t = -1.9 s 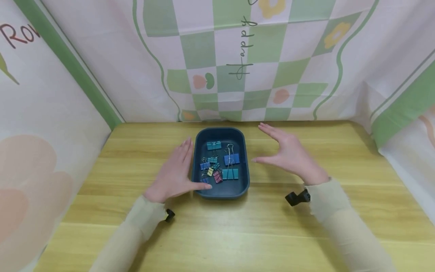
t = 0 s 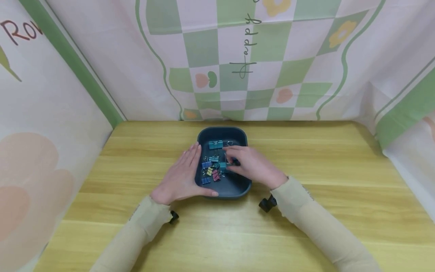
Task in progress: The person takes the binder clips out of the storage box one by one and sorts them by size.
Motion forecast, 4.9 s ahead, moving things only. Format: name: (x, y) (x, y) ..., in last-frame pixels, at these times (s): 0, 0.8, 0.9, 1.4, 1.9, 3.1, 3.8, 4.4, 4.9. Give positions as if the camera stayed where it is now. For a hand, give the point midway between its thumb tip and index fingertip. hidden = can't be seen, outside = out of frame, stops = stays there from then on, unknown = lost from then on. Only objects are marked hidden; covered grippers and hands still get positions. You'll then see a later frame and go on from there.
large teal binder clip: (223, 165) (230, 159) (232, 155) (258, 134) (276, 128) (265, 139) stops
right hand: (238, 167) (238, 156) (240, 151) (267, 128) (284, 120) (272, 130) (276, 122) (257, 122) (237, 140)

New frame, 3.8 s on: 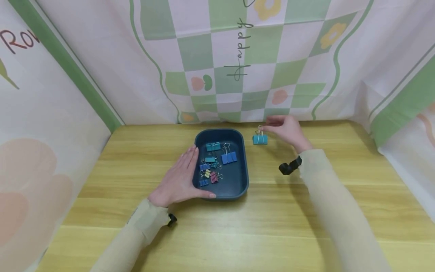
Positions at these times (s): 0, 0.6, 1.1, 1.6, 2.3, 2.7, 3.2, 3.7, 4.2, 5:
large blue binder clip: (229, 158) (229, 158) (229, 158) (228, 159) (224, 164) (225, 164) (226, 161) (241, 131) (278, 120) (292, 137)
right hand: (272, 123) (252, 124) (234, 141) (232, 149) (232, 155) (233, 160) (232, 155) (254, 124) (293, 113) (302, 125)

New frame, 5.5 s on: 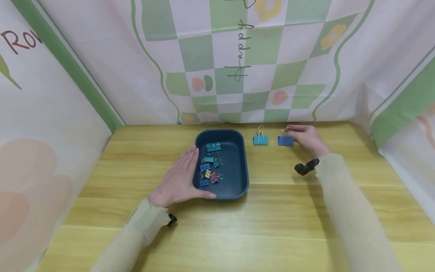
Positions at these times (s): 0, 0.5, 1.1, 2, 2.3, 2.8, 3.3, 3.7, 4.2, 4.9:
large teal binder clip: (213, 147) (213, 147) (213, 147) (213, 147) (213, 147) (212, 147) (213, 147) (212, 152) (210, 152) (219, 132)
right hand: (294, 130) (297, 124) (282, 113) (224, 137) (220, 137) (220, 145) (219, 142) (218, 142) (217, 146) (227, 127)

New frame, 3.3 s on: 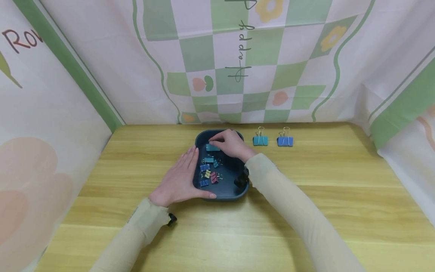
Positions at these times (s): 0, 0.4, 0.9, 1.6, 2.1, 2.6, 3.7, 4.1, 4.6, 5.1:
large teal binder clip: (213, 147) (212, 152) (210, 152) (219, 132) (237, 125) (256, 121) (309, 127) (314, 140) (310, 144) (308, 143)
right hand: (219, 142) (218, 142) (217, 146) (227, 127) (244, 118) (265, 113) (322, 116) (325, 129) (320, 131) (320, 130)

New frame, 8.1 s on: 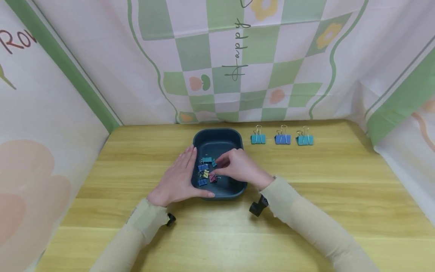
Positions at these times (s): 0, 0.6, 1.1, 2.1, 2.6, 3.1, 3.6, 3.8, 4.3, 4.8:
pink binder clip: (213, 178) (213, 179) (217, 173) (250, 128) (262, 122) (265, 144) (262, 157) stops
right hand: (222, 168) (223, 174) (225, 170) (260, 122) (274, 116) (273, 139) (269, 152) (267, 152) (271, 133) (259, 125)

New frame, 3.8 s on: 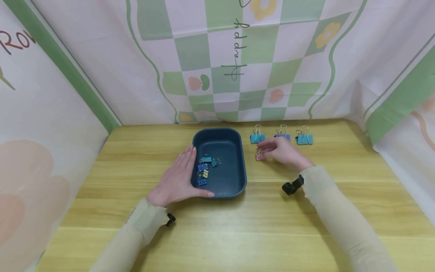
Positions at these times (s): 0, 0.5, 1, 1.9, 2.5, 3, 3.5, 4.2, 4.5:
medium teal binder clip: (207, 159) (207, 159) (207, 159) (207, 159) (207, 159) (207, 159) (208, 159) (205, 151) (206, 142)
right hand: (267, 151) (271, 133) (258, 125) (218, 148) (211, 147) (212, 154) (213, 153) (214, 148) (217, 138)

